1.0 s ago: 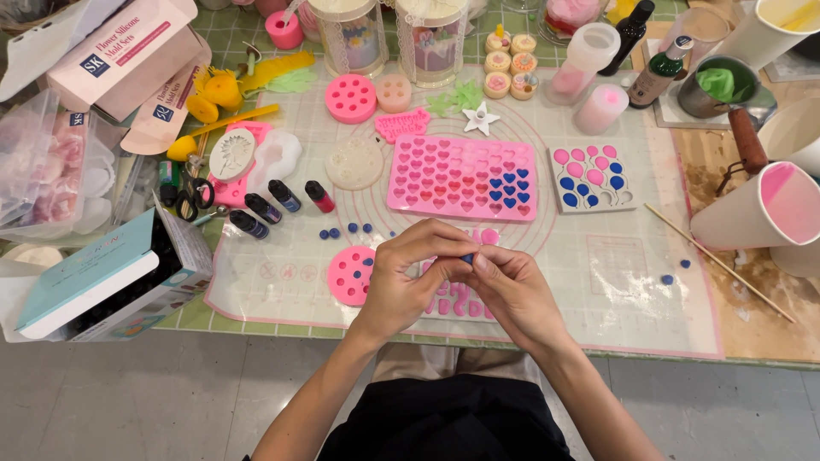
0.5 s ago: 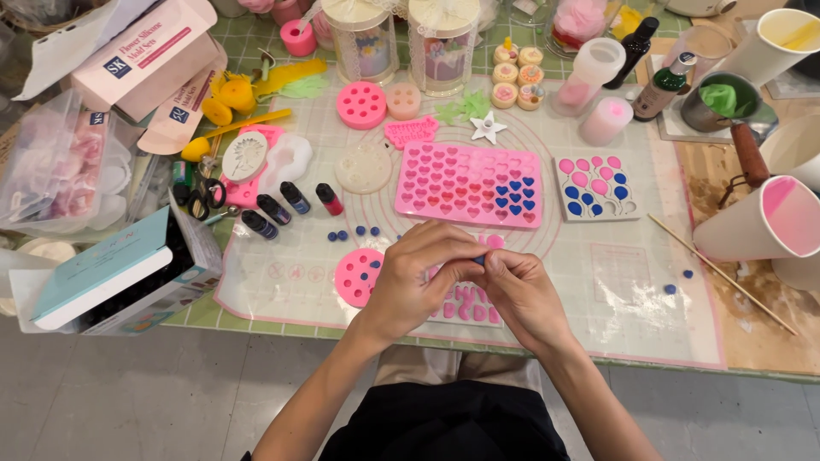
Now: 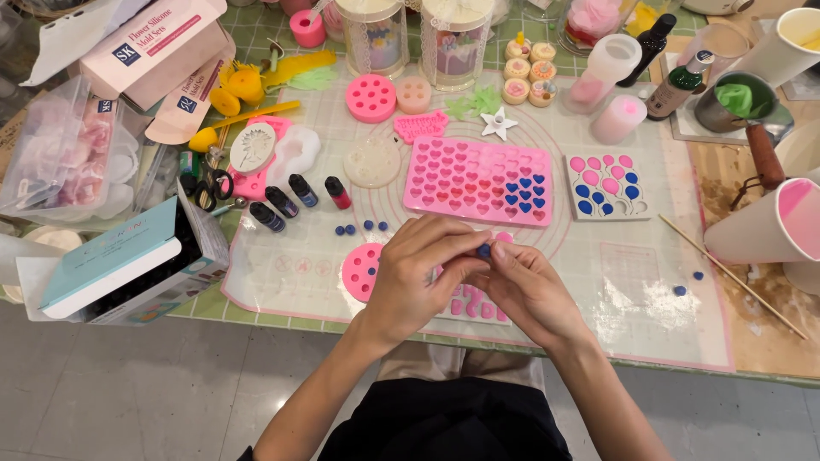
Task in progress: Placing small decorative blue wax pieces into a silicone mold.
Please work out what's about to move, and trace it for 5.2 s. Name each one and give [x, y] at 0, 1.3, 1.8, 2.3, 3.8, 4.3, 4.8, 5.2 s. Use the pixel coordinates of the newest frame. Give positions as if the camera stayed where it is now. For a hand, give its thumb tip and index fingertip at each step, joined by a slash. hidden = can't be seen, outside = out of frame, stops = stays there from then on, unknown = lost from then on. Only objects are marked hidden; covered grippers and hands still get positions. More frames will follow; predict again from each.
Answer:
blue wax berry: [484, 251] [324, 227] [334, 210] stops
blue wax berry: [382, 227] [382, 227] [382, 227] [382, 227] [358, 220] [345, 208] stops
left hand: [483, 266]/[484, 236] [332, 231]/[326, 221] [322, 231]/[322, 221] [347, 234]/[343, 222] [342, 243]/[341, 222] [363, 268]/[348, 251] [356, 265]/[342, 252] [357, 268]/[339, 247]
right hand: [501, 245]/[469, 249] [379, 241]/[375, 225] [381, 231]/[386, 225] [396, 230]/[399, 222] [364, 232]/[355, 213] [383, 279]/[377, 251] [375, 280]/[371, 252] [374, 281]/[375, 250]

